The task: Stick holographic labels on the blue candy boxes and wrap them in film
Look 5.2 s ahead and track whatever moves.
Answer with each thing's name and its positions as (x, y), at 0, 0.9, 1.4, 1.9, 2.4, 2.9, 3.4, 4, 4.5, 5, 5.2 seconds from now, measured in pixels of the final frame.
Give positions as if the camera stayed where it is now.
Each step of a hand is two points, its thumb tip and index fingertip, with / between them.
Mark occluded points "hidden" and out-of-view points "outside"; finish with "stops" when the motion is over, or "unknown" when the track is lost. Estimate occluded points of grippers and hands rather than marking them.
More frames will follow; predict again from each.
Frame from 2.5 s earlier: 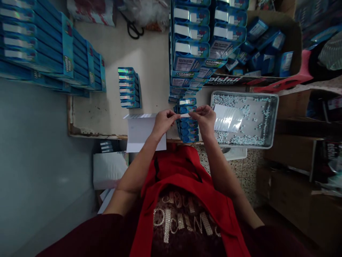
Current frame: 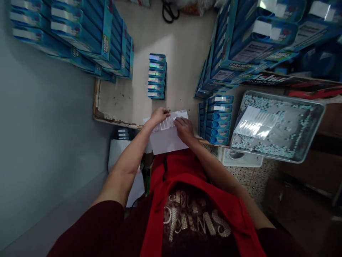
white label backing sheet: (168, 134) (166, 132) (163, 128) stops
holographic label strip: hidden hidden (189, 129) (215, 124) (214, 117) (214, 117) (214, 117) (218, 117) stops
holographic label strip: hidden hidden hidden hidden (221, 132) (221, 132) (225, 130) (234, 134) (221, 128) (217, 126) (217, 125)
left hand: (169, 116)/(170, 117) (168, 114)/(169, 115) (182, 121)/(186, 125) (215, 122)/(207, 123) (213, 115)/(207, 117) (214, 115)/(207, 116) (213, 116)/(203, 118) (231, 137)/(219, 132) (214, 126)/(208, 130) (211, 123)/(204, 127) (212, 123)/(204, 127)
right hand: (178, 125)/(173, 122) (177, 129)/(175, 129) (195, 132)/(196, 133) (225, 123)/(222, 126) (222, 115)/(221, 118) (221, 115)/(221, 118) (219, 114)/(229, 115) (243, 113)/(240, 119) (224, 125)/(236, 127) (221, 124)/(230, 124) (220, 123)/(230, 123)

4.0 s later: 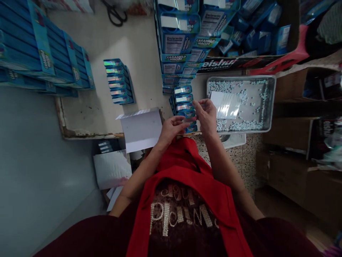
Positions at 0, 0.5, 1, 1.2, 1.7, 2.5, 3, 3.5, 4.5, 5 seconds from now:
white label backing sheet: (142, 130) (142, 130) (142, 130) (142, 130) (142, 130) (149, 135) (146, 136) (145, 135) (139, 128) (139, 128)
holographic label strip: (190, 119) (182, 116) (181, 115) (181, 115) stops
holographic label strip: hidden hidden hidden hidden hidden hidden hidden hidden (167, 128) (183, 123)
holographic label strip: hidden hidden hidden hidden hidden hidden hidden hidden (174, 139) (190, 133)
left hand: (191, 122)/(185, 120) (179, 116)/(176, 121) (177, 114)/(174, 119) (178, 114)/(174, 119) (180, 114)/(175, 117) (150, 117)/(151, 115) (150, 116)/(151, 120) (147, 117)/(147, 120) (165, 124)/(163, 124) (179, 122)/(178, 126)
right hand: (194, 98)/(198, 104) (187, 113)/(198, 112) (187, 112)/(195, 111) (186, 112)/(194, 110) (190, 112)/(196, 110) (159, 135)/(158, 132) (157, 120)/(150, 111) (157, 127)/(150, 120) (168, 129)/(172, 131) (190, 121)/(192, 124)

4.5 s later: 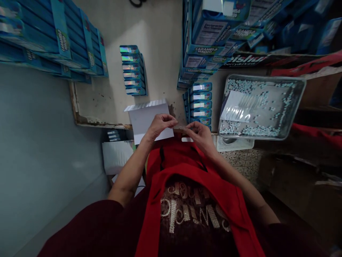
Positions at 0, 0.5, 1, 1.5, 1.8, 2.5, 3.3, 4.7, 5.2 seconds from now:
pack of blue candy boxes: (201, 105) (201, 105) (201, 105) (201, 105) (201, 105) (201, 105) (201, 105) (191, 116) (120, 57)
holographic label strip: (180, 127) (197, 123) (195, 122) (197, 122) (197, 122) (199, 122) (199, 122) hidden hidden
holographic label strip: (187, 139) (203, 134) (201, 131) (205, 128) (205, 128) (201, 135) (196, 131) hidden hidden
left hand: (179, 122)/(176, 122) (194, 122)/(192, 126) (193, 121)/(190, 124) (195, 120)/(191, 122) (191, 120)/(185, 122) (202, 135)/(195, 137) (192, 130)/(188, 133) (183, 113)/(187, 114) (107, 47)/(121, 50)
right hand: (183, 128)/(185, 131) (205, 122)/(206, 125) (203, 120)/(203, 122) (202, 121)/(211, 119) (205, 120)/(212, 119) (203, 130)/(209, 127) (203, 129)/(207, 123) (199, 118)/(199, 105) unknown

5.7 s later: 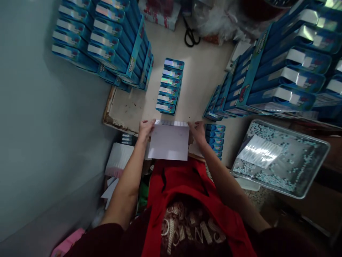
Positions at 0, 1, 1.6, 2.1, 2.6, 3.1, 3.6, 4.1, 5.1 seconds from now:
white label backing sheet: (169, 141) (111, 200) (115, 196) (119, 193) stops
holographic label sheet: outside outside outside outside outside outside outside outside (173, 115)
left hand: (152, 118)/(149, 118) (117, 203)/(116, 206) unknown
right hand: (186, 121)/(193, 122) (167, 159)/(163, 153) (176, 164)/(172, 162) (178, 171)/(187, 172) (195, 11)/(195, 20) outside outside outside (177, 155)/(175, 157)

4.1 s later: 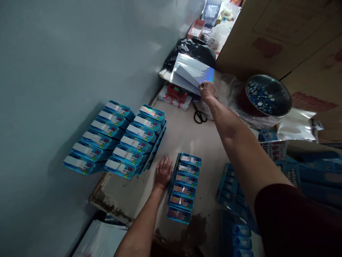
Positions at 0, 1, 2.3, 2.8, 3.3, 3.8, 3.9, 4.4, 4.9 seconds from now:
holographic label sheet: (191, 76) outside outside outside outside outside outside outside outside
left hand: (170, 167)/(172, 160) (158, 256)/(166, 203) outside outside outside outside outside outside outside
right hand: (201, 86)/(200, 87) outside outside outside outside outside outside outside outside

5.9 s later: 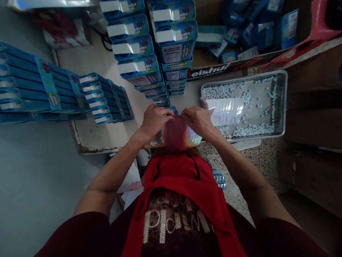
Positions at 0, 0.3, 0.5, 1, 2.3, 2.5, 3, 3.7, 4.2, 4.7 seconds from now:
holographic label sheet: (181, 133) (180, 134) (181, 135) (181, 134) (211, 124) (212, 124) (216, 124) (215, 120) stops
holographic label strip: hidden hidden hidden hidden hidden hidden hidden (203, 118) (186, 120) (165, 113)
holographic label strip: hidden hidden hidden hidden hidden hidden hidden (209, 132) (190, 135) (172, 122)
left hand: (174, 116)/(175, 117) (172, 118)/(174, 118) (168, 118)/(170, 118) (167, 119)/(166, 117) (198, 93)/(195, 96) (199, 94)/(196, 97) (199, 96)/(197, 98) (197, 95)/(194, 102) (184, 118)/(179, 120) (162, 112)/(159, 115)
right hand: (182, 115)/(181, 118) (181, 116)/(177, 118) (181, 116)/(177, 117) (175, 115)/(174, 118) (209, 95)/(208, 92) (203, 98)/(201, 93) (203, 107)/(198, 102) (207, 120)/(208, 123) (190, 118)/(192, 122) (169, 110)/(171, 111)

